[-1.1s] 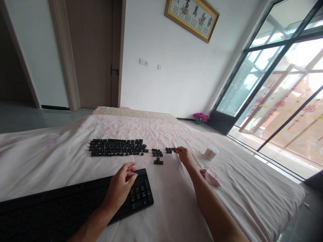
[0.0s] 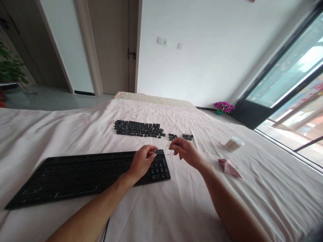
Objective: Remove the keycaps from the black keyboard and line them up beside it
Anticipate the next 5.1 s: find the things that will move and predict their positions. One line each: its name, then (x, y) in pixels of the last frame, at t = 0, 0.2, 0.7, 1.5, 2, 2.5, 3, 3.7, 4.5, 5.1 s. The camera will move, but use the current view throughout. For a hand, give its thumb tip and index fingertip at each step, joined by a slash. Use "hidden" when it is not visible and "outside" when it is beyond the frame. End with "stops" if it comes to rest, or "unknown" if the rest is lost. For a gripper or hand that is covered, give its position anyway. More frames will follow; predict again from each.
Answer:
thin metal keycap puller: (170, 153) (168, 157) (164, 158) (165, 159) (166, 158) (168, 157) (173, 149) (168, 148) (200, 139) hidden
black keycap: hidden hidden hidden hidden hidden (161, 158) (161, 153) (160, 151) (195, 141) (196, 141)
left hand: (155, 154)/(158, 150) (155, 155)/(159, 153) (155, 156)/(160, 155) (163, 164)/(163, 163) (165, 159)/(165, 162) (164, 157)/(163, 159) (160, 157)/(162, 151) (159, 151)/(158, 145) (162, 155)/(162, 151) (162, 155)/(163, 152)
right hand: (172, 145)/(170, 146) (168, 152)/(167, 154) (164, 158)/(163, 160) (165, 156)/(163, 160) (162, 160)/(161, 164) (164, 156)/(161, 160) (170, 149)/(164, 146) (161, 153)/(162, 152) (196, 141)/(195, 138) (198, 141)/(197, 140)

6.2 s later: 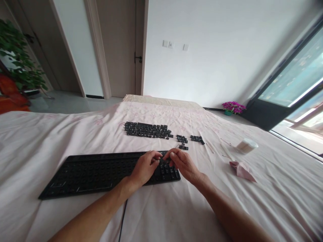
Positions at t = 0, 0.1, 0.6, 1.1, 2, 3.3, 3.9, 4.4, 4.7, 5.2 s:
thin metal keycap puller: (166, 160) (166, 161) (167, 154) (165, 161) (169, 152) (163, 153) (164, 153) (179, 148) (200, 141) (199, 143)
black keycap: hidden hidden hidden hidden (164, 163) (162, 155) (162, 155) (175, 148) (196, 141) (196, 144)
left hand: (157, 161)/(163, 158) (156, 161)/(163, 159) (160, 162)/(161, 165) (160, 163)/(162, 166) (162, 166)/(162, 166) (158, 161)/(162, 152) (158, 158)/(161, 152) (160, 161)/(164, 156) (160, 162)/(165, 159) (161, 163)/(166, 162)
right hand: (171, 152)/(165, 156) (169, 154)/(164, 159) (164, 158)/(161, 165) (163, 162)/(160, 167) (165, 158)/(162, 162) (164, 159)/(161, 157) (164, 159)/(162, 159) (177, 148)/(175, 148) (197, 142)/(195, 141) (198, 143)/(196, 142)

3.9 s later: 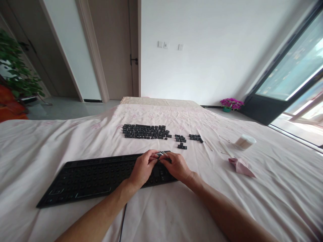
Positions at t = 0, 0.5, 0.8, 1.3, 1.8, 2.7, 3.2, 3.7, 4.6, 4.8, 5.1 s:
thin metal keycap puller: (162, 154) (177, 147) (198, 140) (198, 141) (199, 135) (163, 160) (168, 156) hidden hidden hidden (163, 151)
black keycap: (159, 156) (172, 148) (193, 141) stops
left hand: (156, 160)/(159, 152) (158, 162)/(163, 157) (159, 163)/(164, 160) (159, 164)/(164, 163) (158, 164)/(164, 163) (158, 164)/(163, 164) (161, 167)/(165, 167) (165, 167)/(163, 167) (167, 161)/(165, 164) (163, 162)/(164, 162) (160, 162)/(162, 151)
right hand: (162, 160)/(160, 160) (175, 148)/(173, 148) (195, 140)/(193, 140) (196, 142)/(194, 141) (197, 137)/(194, 140) (165, 161)/(163, 165) (166, 160)/(165, 166) (164, 161)/(163, 168) (163, 159)/(162, 165) (164, 158)/(161, 162) (169, 152)/(164, 152)

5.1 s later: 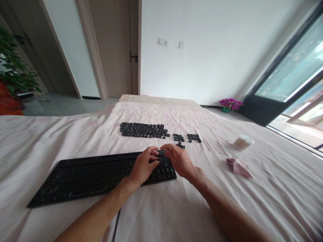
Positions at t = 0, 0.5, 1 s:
thin metal keycap puller: (160, 150) (163, 159) (200, 139)
black keycap: (160, 153) (159, 158) (197, 139)
right hand: (166, 151)/(161, 151) (163, 157)/(161, 158) (198, 138)/(197, 138)

